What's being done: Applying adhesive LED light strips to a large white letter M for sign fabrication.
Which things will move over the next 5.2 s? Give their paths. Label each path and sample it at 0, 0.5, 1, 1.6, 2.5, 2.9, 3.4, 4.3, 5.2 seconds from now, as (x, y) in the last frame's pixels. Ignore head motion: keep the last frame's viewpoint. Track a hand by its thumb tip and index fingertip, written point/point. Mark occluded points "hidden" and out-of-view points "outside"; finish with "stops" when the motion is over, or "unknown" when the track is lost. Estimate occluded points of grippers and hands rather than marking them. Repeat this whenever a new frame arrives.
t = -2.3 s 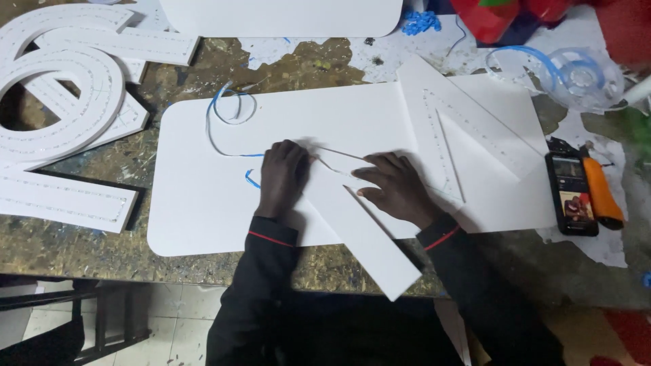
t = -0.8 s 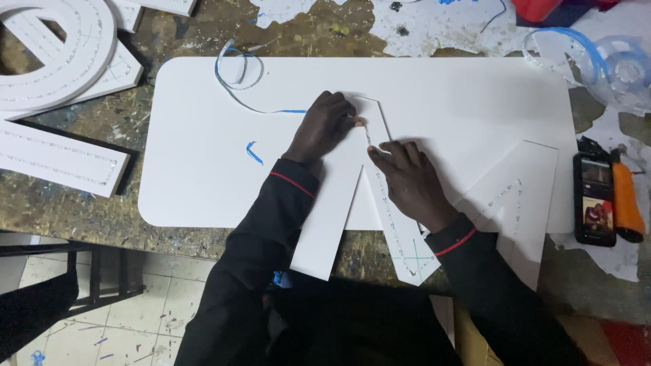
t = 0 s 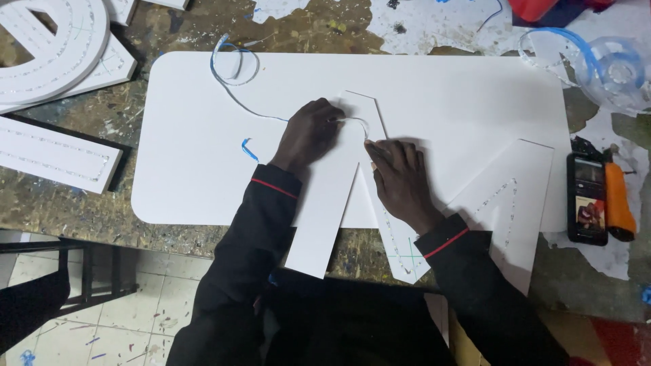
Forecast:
large white letter M: (417, 239) (414, 238) (412, 236) (408, 235) (404, 232) (405, 232) (405, 233) (405, 236) (409, 241)
LED strip with blue backing: (242, 106) (245, 108) (243, 106) (245, 106) (234, 111) (233, 118) (235, 121) (225, 134) (225, 138)
left hand: (338, 123)/(337, 129) (341, 141)/(348, 132) (345, 145)/(352, 135) (352, 149)/(359, 135) (354, 151)/(356, 138) (357, 152)/(355, 137) (355, 151)/(351, 145) (335, 192)/(343, 171) (334, 213)/(342, 188)
right hand: (376, 167)/(364, 147) (367, 162)/(361, 139) (365, 160)/(359, 134) (364, 154)/(362, 128) (369, 136)/(358, 133) (366, 131)/(360, 125) (370, 138)/(358, 133) (366, 141)/(353, 142) (365, 194)/(379, 144)

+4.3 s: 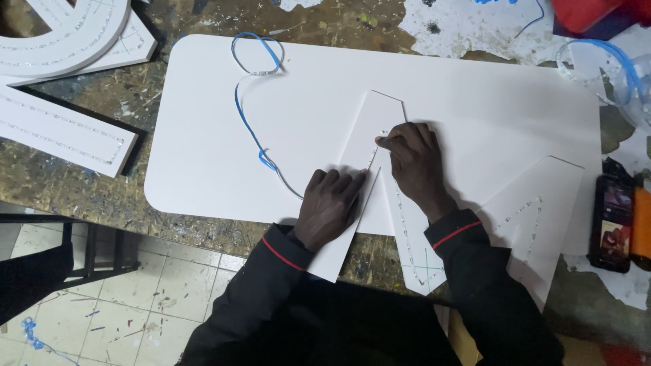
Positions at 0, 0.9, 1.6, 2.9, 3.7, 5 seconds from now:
large white letter M: (425, 247) (429, 253) (460, 166) (460, 164) (457, 166) (465, 157)
LED strip with blue backing: (248, 127) (249, 131) (278, 120) (252, 125) (255, 131) (271, 123)
left hand: (356, 196)/(367, 174) (354, 217)/(364, 193) (321, 203)/(332, 177) (357, 154)/(362, 136) (353, 165)/(361, 148) (356, 164)/(362, 150)
right hand: (392, 146)/(379, 145) (387, 201)/(407, 150) (406, 119)/(412, 95) (409, 113)/(411, 85) (410, 114)/(408, 90) (411, 100)/(397, 79)

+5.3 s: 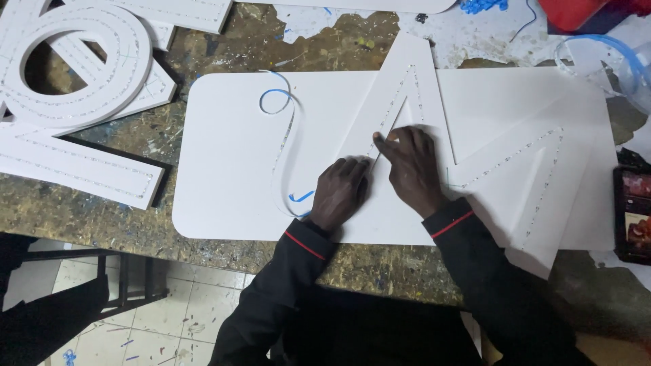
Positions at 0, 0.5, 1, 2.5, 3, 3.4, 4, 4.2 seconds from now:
LED strip with blue backing: (282, 147) (289, 149) (287, 150) (265, 153) (272, 152) (268, 153) (259, 153) (258, 154)
left hand: (367, 177)/(371, 164) (375, 184)/(380, 168) (367, 198)/(370, 180) (373, 209)/(356, 203) (359, 203)/(356, 207) (355, 206)/(354, 204) (352, 189)/(350, 190) (356, 187)/(351, 188)
right hand: (397, 158)/(375, 141) (402, 167)/(378, 151) (401, 171)/(376, 160) (394, 188)/(370, 182) (390, 192)/(368, 190) (392, 192)/(369, 192) (382, 193)/(362, 192) (382, 193)/(365, 192)

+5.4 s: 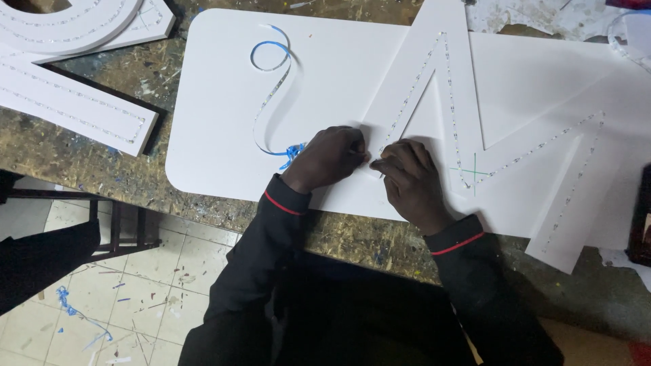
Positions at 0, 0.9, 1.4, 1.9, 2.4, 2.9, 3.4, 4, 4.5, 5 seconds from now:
large white letter M: (480, 163) (480, 159) (480, 106) (481, 105) (483, 107) (482, 105) (483, 106) (482, 106) (487, 106) (496, 119)
LED strip with blue backing: (261, 107) (263, 108) (288, 110) (288, 109) (283, 109) (282, 107) (286, 104) (288, 97) (335, 83) (335, 99)
left hand: (361, 156)/(362, 154) (350, 165)/(354, 151) (377, 188)/(384, 179) (377, 185)/(383, 175) (370, 183)/(380, 181) (374, 176)/(385, 171) (381, 170)/(391, 168) (360, 126)/(367, 125) (338, 60)/(335, 27) (383, 158)/(377, 142)
right hand: (392, 169)/(372, 168) (399, 158)/(396, 136) (411, 176)/(398, 170) (411, 182)/(393, 184) (413, 184)/(390, 185) (410, 188)/(389, 185) (410, 188)/(388, 185) (408, 187)/(389, 186) (379, 188)/(397, 193) (403, 218)/(418, 213)

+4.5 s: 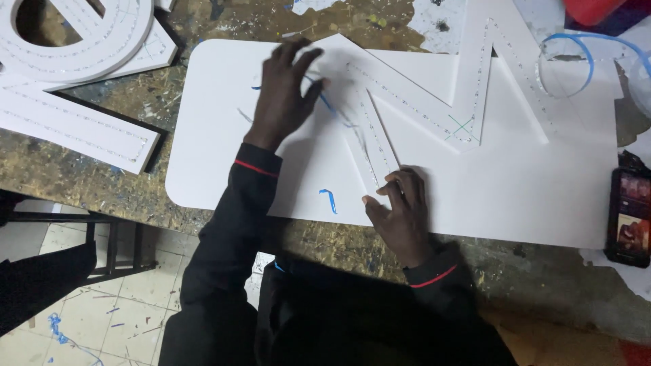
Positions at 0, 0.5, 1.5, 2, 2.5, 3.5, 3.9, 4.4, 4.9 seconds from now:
large white letter M: (460, 116) (470, 127) (461, 133) (460, 132) (462, 129) (468, 142) stops
LED strip with blue backing: (323, 100) (323, 115) (319, 109) (315, 111) (313, 110) (309, 101) (301, 108) stops
left hand: (325, 80)/(321, 51) (370, 167)/(364, 153) (344, 130)/(344, 128) (349, 124)/(341, 123) (351, 122)/(342, 122) (345, 120)/(330, 101) (313, 111)/(299, 99) (306, 109)/(298, 99) (305, 107)/(299, 99)
right hand: (367, 195)/(384, 199) (392, 224)/(405, 218) (383, 228)/(386, 198) (383, 228)/(381, 202) (387, 188)/(367, 166) (365, 193)/(369, 166) (380, 217)/(379, 192) (382, 219)/(376, 196) (372, 188)/(357, 173)

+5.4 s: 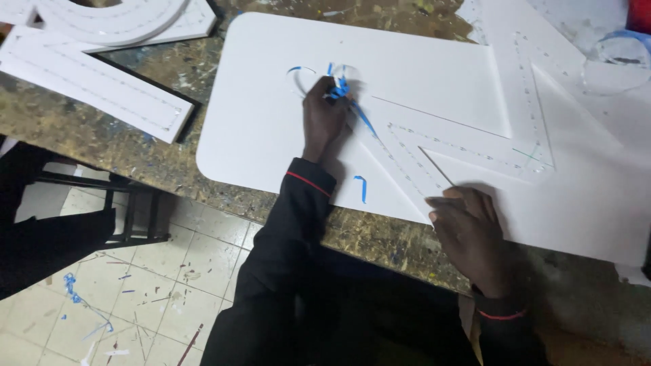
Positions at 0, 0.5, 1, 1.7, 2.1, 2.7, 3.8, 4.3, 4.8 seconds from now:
large white letter M: (523, 148) (559, 160) (565, 158) (564, 157) (562, 155) (560, 155) (559, 160) (551, 161) (472, 83)
LED strip with blue backing: (343, 91) (328, 90) (343, 107) (364, 103) (367, 103) (368, 106) (368, 100) (376, 128) (340, 150)
left hand: (347, 96)/(341, 85) (301, 77)/(302, 78) (312, 102)/(306, 46) (395, 134)/(383, 118) (383, 145)/(394, 139) (378, 146)/(386, 142) (379, 150)/(376, 135) (373, 179)/(364, 166) (363, 203)/(351, 180)
right hand: (432, 219)/(429, 204) (417, 201)/(433, 172) (421, 196)/(435, 171) (417, 198)/(425, 175) (417, 198)/(422, 175) (419, 199)/(419, 181) (391, 179)/(416, 146) (417, 230)/(439, 192) (426, 202)/(425, 176)

